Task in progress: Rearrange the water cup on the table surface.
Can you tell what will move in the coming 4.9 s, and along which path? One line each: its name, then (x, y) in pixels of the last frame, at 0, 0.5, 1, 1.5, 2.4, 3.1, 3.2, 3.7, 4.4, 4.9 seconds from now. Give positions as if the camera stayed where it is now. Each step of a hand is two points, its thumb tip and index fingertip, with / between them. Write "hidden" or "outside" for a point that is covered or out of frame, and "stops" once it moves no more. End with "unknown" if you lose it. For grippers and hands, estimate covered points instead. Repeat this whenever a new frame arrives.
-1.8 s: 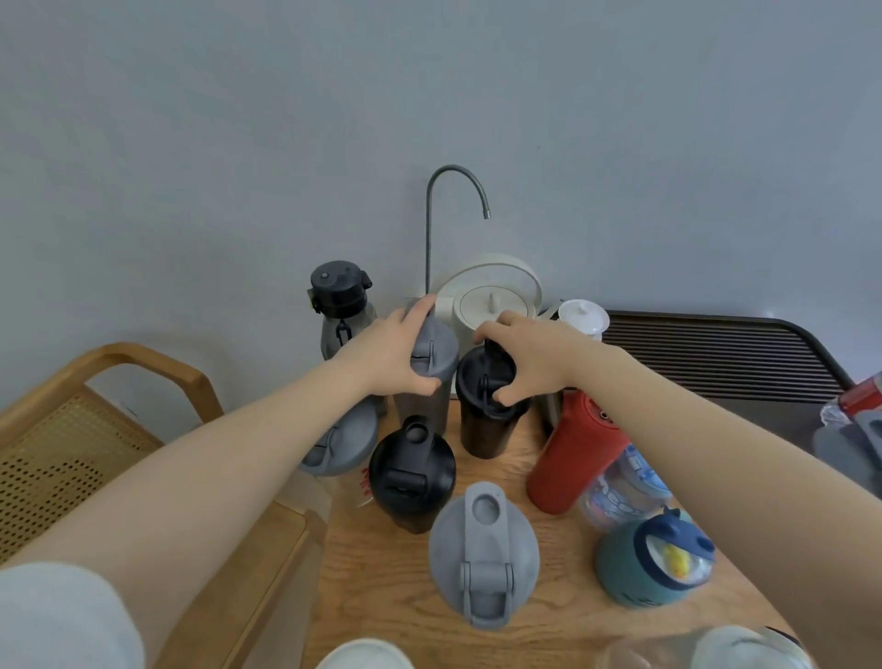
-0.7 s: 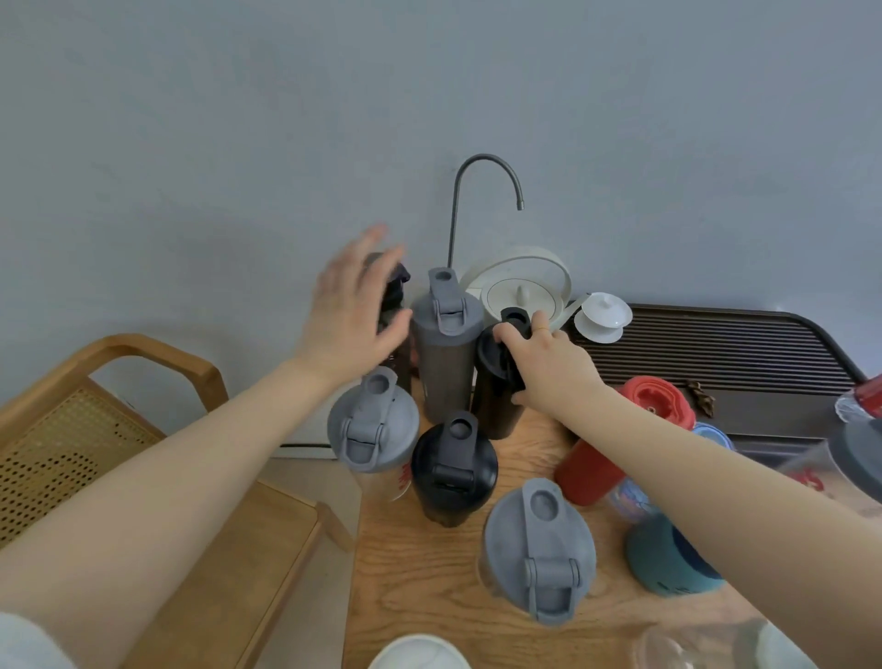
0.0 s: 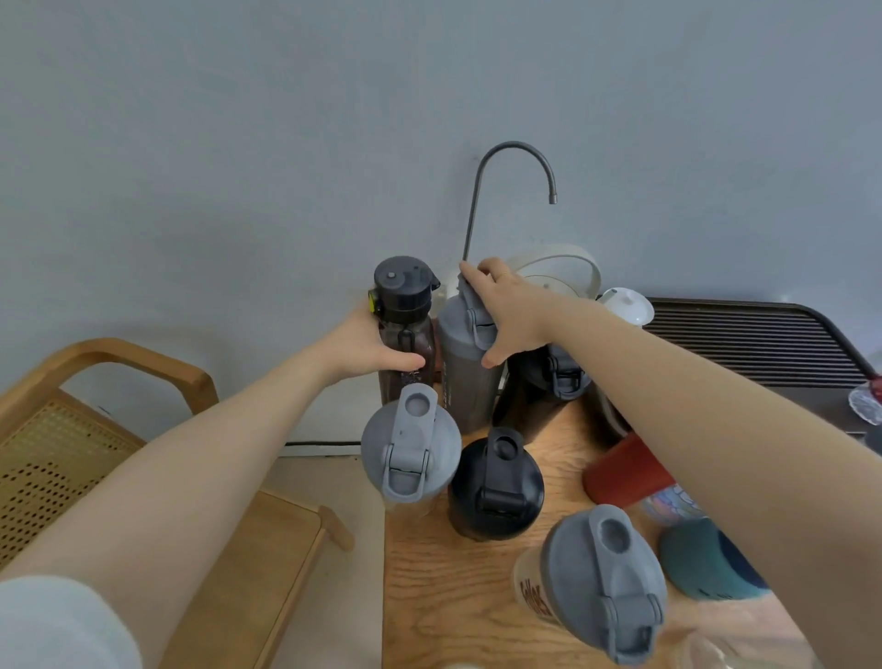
tall smoky gray shaker: (466, 353) (461, 351) (476, 355) (476, 355) (487, 361) (479, 357) stops
tall black shaker: (540, 386) (540, 386) (545, 391) (547, 390) (551, 381) (555, 368) stops
short black shaker: (495, 487) (495, 487) (495, 487) (495, 487) (495, 487) (505, 518) (506, 513) (532, 493) (593, 495) (596, 515)
gray-lidded shaker with dark red lettering: (590, 582) (590, 582) (590, 582) (590, 582) (590, 582) (590, 582) (590, 582) (566, 602) (572, 586) (519, 476)
left hand: (422, 360)/(425, 323) (427, 364)/(425, 323) (429, 349)/(353, 259) (515, 336)/(530, 251) (501, 394)/(511, 300) (500, 530)/(557, 444) (499, 524)/(561, 441) (537, 526)/(550, 435) (631, 654)/(649, 512) (541, 519)/(565, 430)
right hand: (481, 365)/(461, 259) (466, 377)/(481, 290) (532, 395)/(534, 295) (550, 412)/(541, 305) (528, 399)/(556, 295) (588, 525)/(574, 450) (594, 611)/(568, 463) outside/(545, 539) (607, 509)/(546, 442) (597, 508)/(597, 444)

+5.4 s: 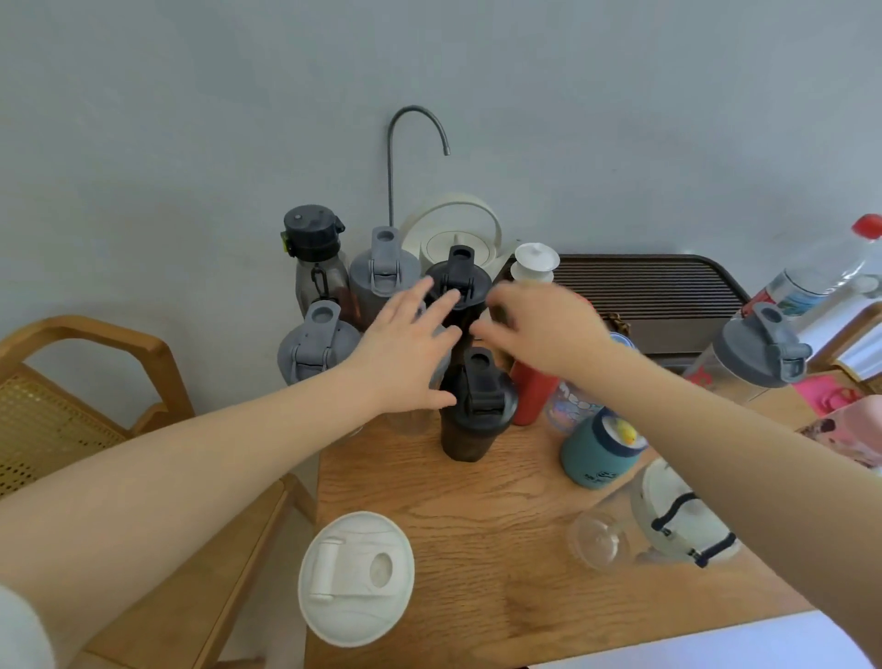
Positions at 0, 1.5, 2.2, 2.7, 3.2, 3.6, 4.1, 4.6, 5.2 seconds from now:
short black shaker: (475, 408) (478, 390) (478, 380) (471, 379) stops
gray-lidded shaker with dark red lettering: (425, 379) (400, 344) stops
red thermos: (533, 383) (534, 350) (537, 374) (541, 360) stops
white shaker cup: (356, 578) (356, 578) (356, 578) (366, 580) (404, 565) (485, 573) (542, 622) (542, 622) (518, 579)
clear bottle with white lid and navy handle: (659, 517) (659, 517) (659, 517) (659, 517) (659, 517) (650, 512) (576, 440) (382, 457) (366, 456)
left hand: (459, 394)/(464, 316) (483, 393)/(499, 329) (484, 384)/(483, 346) (390, 641)/(412, 503) (408, 621)/(426, 487) (491, 618)/(505, 496) (594, 531)/(538, 410) (431, 511)/(360, 411) (394, 506)/(344, 415)
right hand: (467, 320)/(490, 298) (518, 332)/(510, 283) (510, 358)/(509, 289) (399, 427)/(393, 395) (519, 491)/(535, 448) (636, 523)/(672, 437) (597, 479)/(593, 372) (475, 598)/(462, 436) (524, 585)/(478, 505)

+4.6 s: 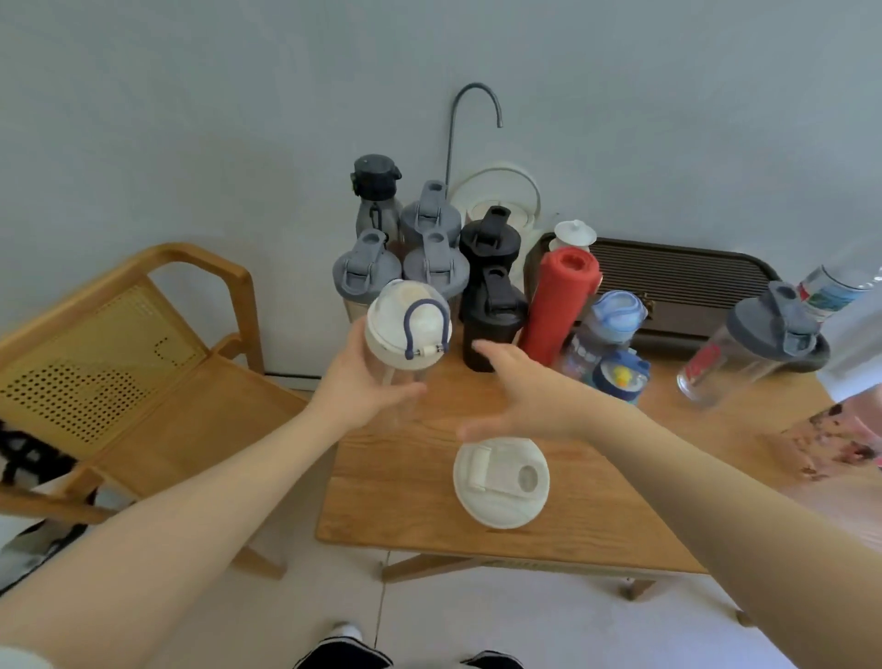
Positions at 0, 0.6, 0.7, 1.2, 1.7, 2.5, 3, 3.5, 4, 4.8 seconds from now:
white shaker cup: (500, 479) (495, 452) (489, 452) (480, 438) (432, 359) stops
clear bottle with white lid and navy handle: (402, 345) (390, 351) (385, 347) (364, 347) (365, 341) (363, 328) (359, 320) stops
teal kids' bottle with navy lid: (617, 377) (617, 377) (617, 377) (617, 377) (617, 377) (617, 377) (617, 377) (602, 391) (575, 402) (523, 387)
left hand: (432, 384)/(391, 304) (407, 389)/(379, 316) (403, 384)/(373, 315) (386, 382)/(357, 320) (390, 379)/(364, 320) (368, 372)/(362, 323) (368, 410)/(357, 415) (539, 418)/(547, 376) (582, 402)/(579, 335) (521, 413)/(521, 349)
right hand: (453, 435)/(466, 333) (499, 460)/(475, 401) (498, 461)/(463, 405) (458, 444)/(506, 386) (425, 401)/(440, 302) (411, 382)/(460, 327) (464, 395)/(507, 352) (587, 384)/(658, 362) (558, 410)/(576, 364) (622, 397)/(608, 385)

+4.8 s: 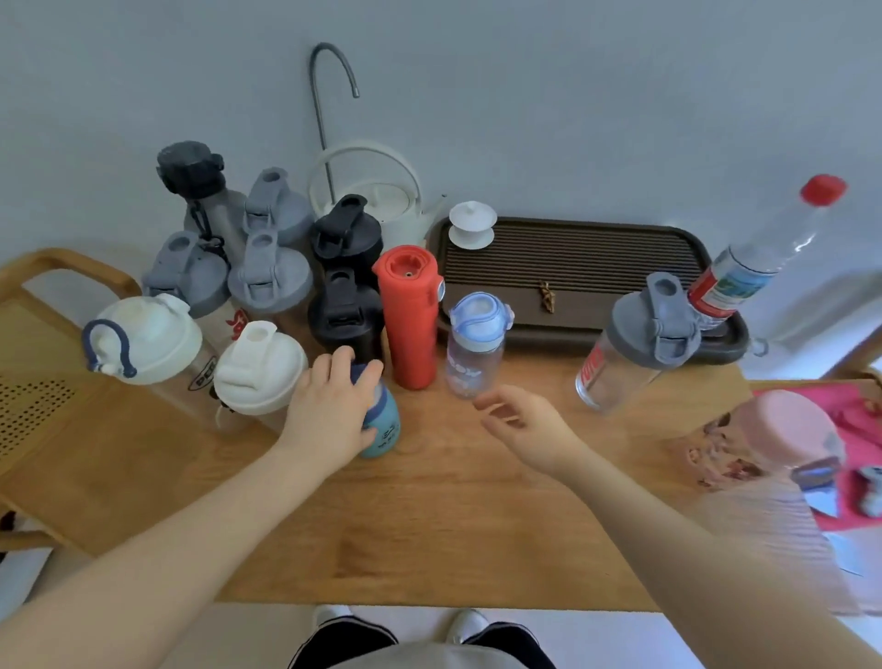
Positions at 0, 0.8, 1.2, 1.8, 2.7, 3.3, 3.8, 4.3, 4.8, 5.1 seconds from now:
red thermos: (411, 317) (411, 317) (411, 317) (411, 317) (411, 317) (417, 314) (412, 270) (407, 258) (409, 250) (409, 247)
clear gray-lidded shaker with red logo: (635, 343) (644, 343) (614, 370) (346, 440) (427, 208) (479, 144) (516, 160) (495, 198) (492, 201) (489, 206)
pink cartoon bottle: (758, 441) (730, 440) (688, 433) (458, 397) (458, 409) stops
left hand: (368, 442)/(368, 367) (703, 367)/(655, 259) (641, 413)/(621, 316) (349, 530)/(326, 386) (374, 234)/(325, 53) (416, 302)/(435, 236) (422, 244)/(427, 198) (418, 230)/(415, 175) (421, 213)/(413, 165) (420, 213)/(412, 167)
right hand: (483, 418)/(471, 403) (733, 431)/(790, 383) (695, 419)/(738, 370) (425, 418)/(452, 345) (362, 167)/outside (461, 101)/(512, 26) (510, 123)/(559, 56) (487, 173)/(524, 90) (484, 181)/(522, 91) (482, 185)/(516, 101)

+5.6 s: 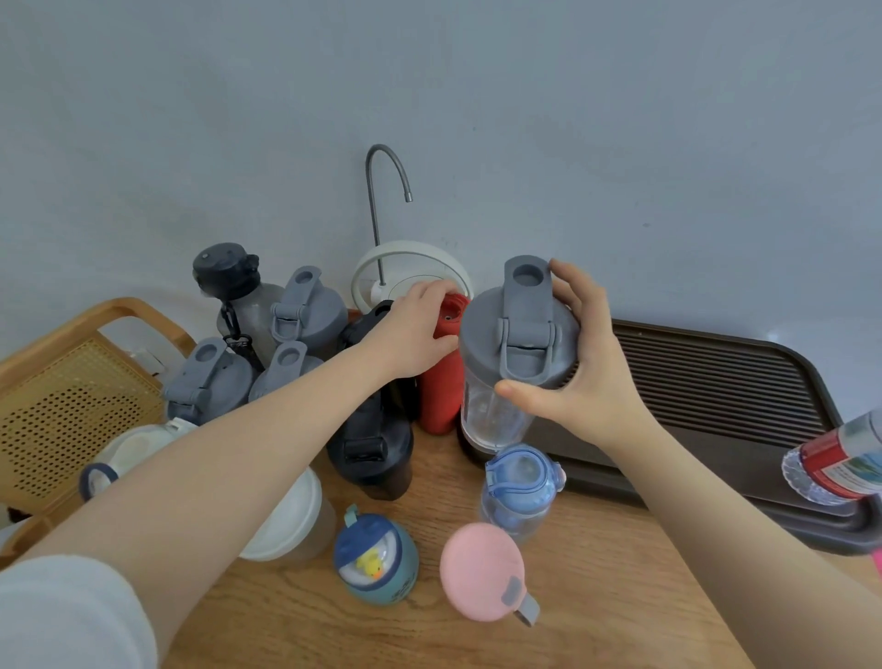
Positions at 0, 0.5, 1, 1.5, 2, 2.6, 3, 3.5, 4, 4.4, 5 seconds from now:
red thermos: (444, 364) (435, 346) (435, 346) (435, 346) (435, 346) (435, 346) (435, 346) (435, 346) (425, 357) (420, 366) (428, 359)
clear gray-lidded shaker with red logo: (510, 361) (441, 443) (409, 489) stops
left hand: (459, 339)/(457, 293) (376, 360)/(410, 288) (232, 308)/(247, 255) (240, 287)/(216, 217) (248, 298)/(244, 239) (250, 294)/(239, 254) (248, 294)/(240, 250) (246, 298)/(221, 238) (249, 310)/(209, 254) (242, 312)/(213, 266) (241, 313)/(231, 288)
right hand: (494, 382)/(544, 259) (426, 462)/(449, 339) (363, 441)/(425, 339) (249, 318)/(303, 246) (282, 343)/(299, 261) (260, 329)/(308, 261) (257, 324)/(306, 272) (272, 314)/(322, 258) (406, 362)/(440, 311) (398, 364)/(438, 316) (399, 353)/(440, 322)

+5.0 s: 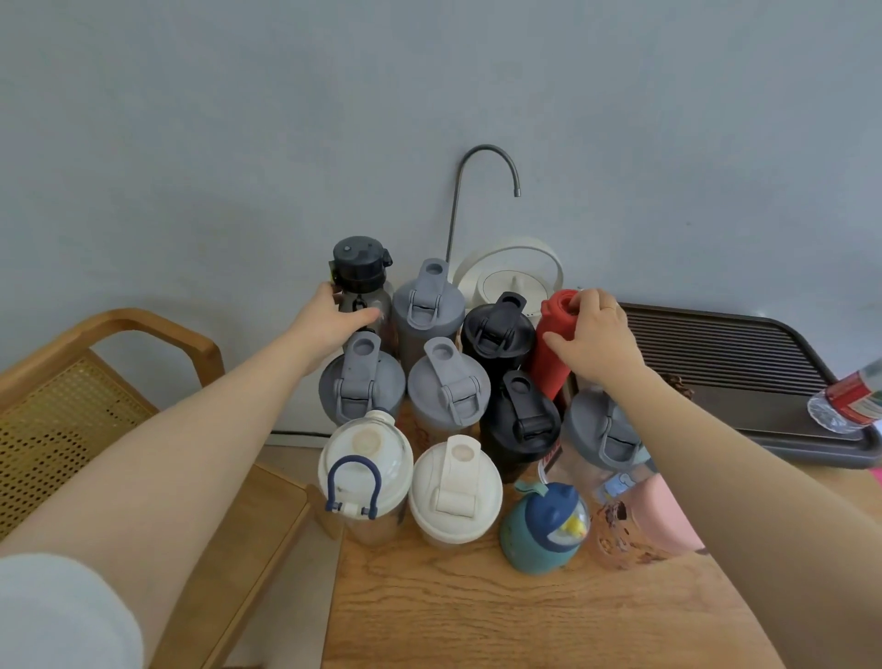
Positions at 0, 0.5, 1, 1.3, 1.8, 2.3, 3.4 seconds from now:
teal kids' bottle with navy lid: (544, 527) (544, 527) (544, 527) (551, 535) (545, 531) (557, 525) (541, 485)
clear gray-lidded shaker with red logo: (598, 440) (598, 440) (599, 436) (599, 428) (604, 423) stops
pink cartoon bottle: (646, 521) (646, 521) (646, 521) (646, 521) (646, 521) (624, 517) (606, 496)
clear bottle with light blue lid: (623, 480) (623, 480) (623, 480) (623, 480) (623, 480) (623, 480) (660, 456)
left hand: (379, 307)/(348, 285) (366, 289)/(325, 255) (557, 386)/(562, 361) (599, 528)/(590, 471) (557, 543)/(581, 469) (567, 525)/(578, 446) (612, 543)/(633, 471)
right hand: (547, 335)/(575, 306) (544, 333)/(569, 282) (585, 446)/(605, 360) (586, 423)/(607, 346) (687, 522)/(683, 450) (654, 547)/(636, 466) (666, 503)/(647, 439)

